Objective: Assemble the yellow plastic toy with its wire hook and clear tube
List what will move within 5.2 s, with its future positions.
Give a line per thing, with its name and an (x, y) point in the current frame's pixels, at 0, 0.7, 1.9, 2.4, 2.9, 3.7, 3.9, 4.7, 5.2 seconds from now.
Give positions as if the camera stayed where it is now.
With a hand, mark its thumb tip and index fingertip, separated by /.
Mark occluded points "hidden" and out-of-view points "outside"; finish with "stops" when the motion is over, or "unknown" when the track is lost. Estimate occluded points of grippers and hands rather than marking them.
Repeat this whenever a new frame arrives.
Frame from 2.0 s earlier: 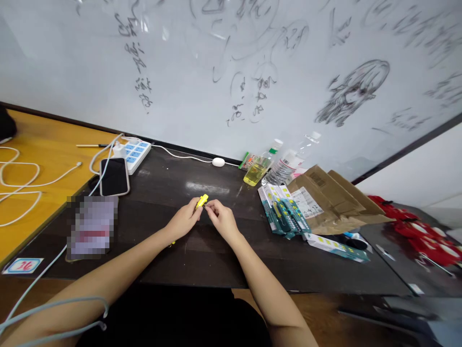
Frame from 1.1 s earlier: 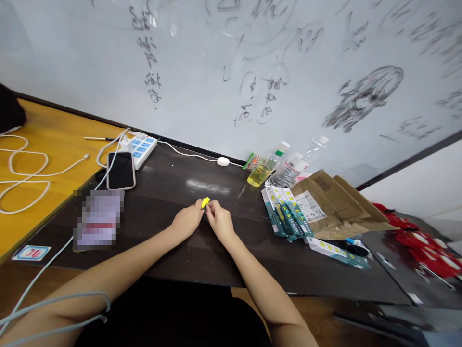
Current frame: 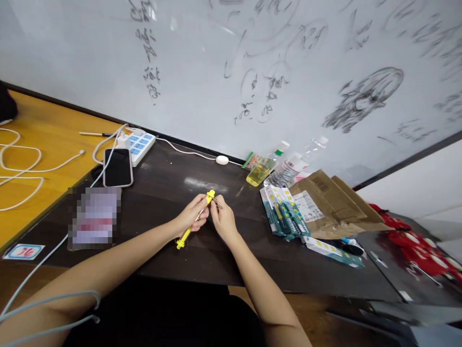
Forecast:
left hand: (210, 198)/(211, 202) (208, 199)/(206, 198) (207, 197)/(212, 203) (211, 202)/(210, 217) (212, 202)/(213, 211) (211, 201)/(214, 191) (210, 201)/(213, 191) (214, 205)/(211, 210) (212, 204)/(214, 192)
right hand: (213, 203)/(211, 208) (213, 204)/(212, 210) (219, 202)/(217, 203) (218, 204)/(211, 198) (218, 203)/(211, 198) (220, 203)/(220, 207) (215, 205)/(215, 209) (216, 204)/(209, 202) (216, 206)/(216, 202)

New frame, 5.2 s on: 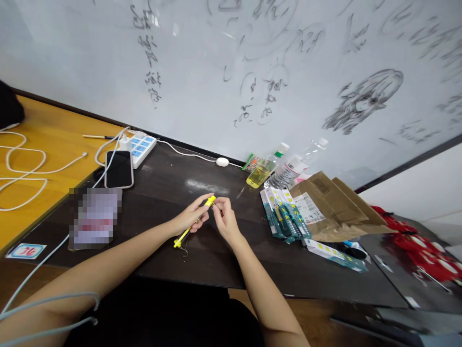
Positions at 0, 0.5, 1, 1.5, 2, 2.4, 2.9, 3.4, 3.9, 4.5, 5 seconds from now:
left hand: (212, 206)/(213, 194) (211, 207)/(214, 198) (210, 209)/(213, 200) (210, 206)/(213, 198) (208, 203)/(210, 198) (209, 202)/(211, 197) (205, 200)/(214, 197) (203, 201)/(205, 205) (202, 202)/(203, 208) (209, 209)/(216, 196) (213, 210)/(211, 190)
right hand: (215, 207)/(215, 204) (217, 208)/(217, 206) (214, 210)/(212, 210) (211, 207)/(212, 205) (209, 207)/(210, 211) (209, 208)/(208, 210) (210, 205)/(208, 207) (211, 205)/(212, 209) (210, 205)/(212, 211) (224, 196)/(218, 200) (214, 206)/(211, 204)

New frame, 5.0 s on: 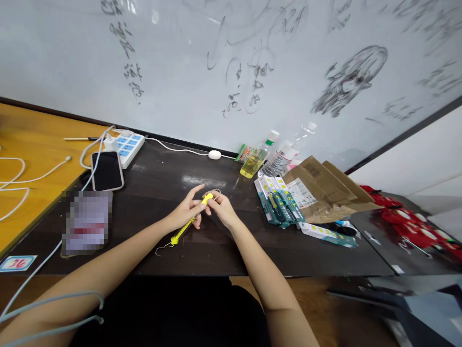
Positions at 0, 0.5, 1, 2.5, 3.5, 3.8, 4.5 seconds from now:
yellow plastic toy with clear tube and wire hook: (191, 219) (206, 208) (208, 208) (224, 196) (231, 197) (228, 196) (226, 199)
left hand: (207, 204)/(203, 185) (209, 208)/(209, 209) (210, 209)/(208, 211) (212, 222)/(211, 215) (213, 224)/(211, 228) stops
right hand: (207, 200)/(204, 198) (229, 186)/(220, 187) (235, 183)/(235, 192) (236, 184)/(227, 185) (245, 182)/(236, 184) (241, 182)/(233, 185) (236, 184)/(229, 187)

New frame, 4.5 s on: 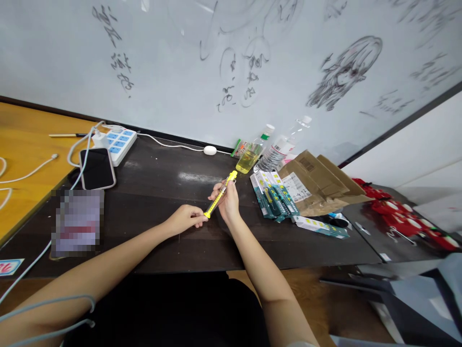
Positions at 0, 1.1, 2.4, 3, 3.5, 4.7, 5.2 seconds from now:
yellow plastic toy with clear tube and wire hook: (221, 195) (224, 195) (224, 193) (222, 191) (227, 188) stops
left hand: (209, 220)/(205, 224) (209, 216)/(206, 222) (213, 219)/(214, 224) (213, 218)/(209, 227) (212, 217)/(211, 223) (212, 209)/(217, 218) (215, 215)/(213, 223)
right hand: (232, 180)/(224, 183) (237, 183)/(229, 186) (234, 181)/(224, 183) (232, 178)/(222, 180) (239, 175)/(229, 175) stops

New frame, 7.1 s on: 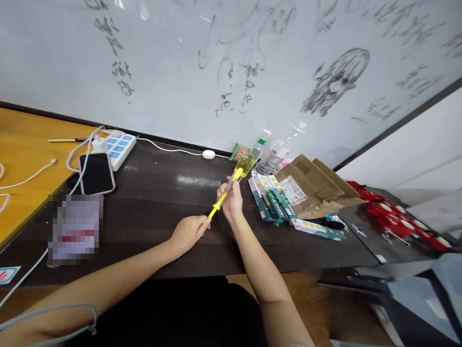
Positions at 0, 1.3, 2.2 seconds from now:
yellow plastic toy with clear tube and wire hook: (228, 189) (189, 207) (185, 204)
long teal and white packaging box: (318, 230) (318, 230) (272, 232)
left hand: (208, 221)/(208, 231) (201, 204)/(197, 202) (197, 206)/(192, 201)
right hand: (232, 181)/(224, 180) (290, 223)/(286, 218) (265, 208)/(256, 203)

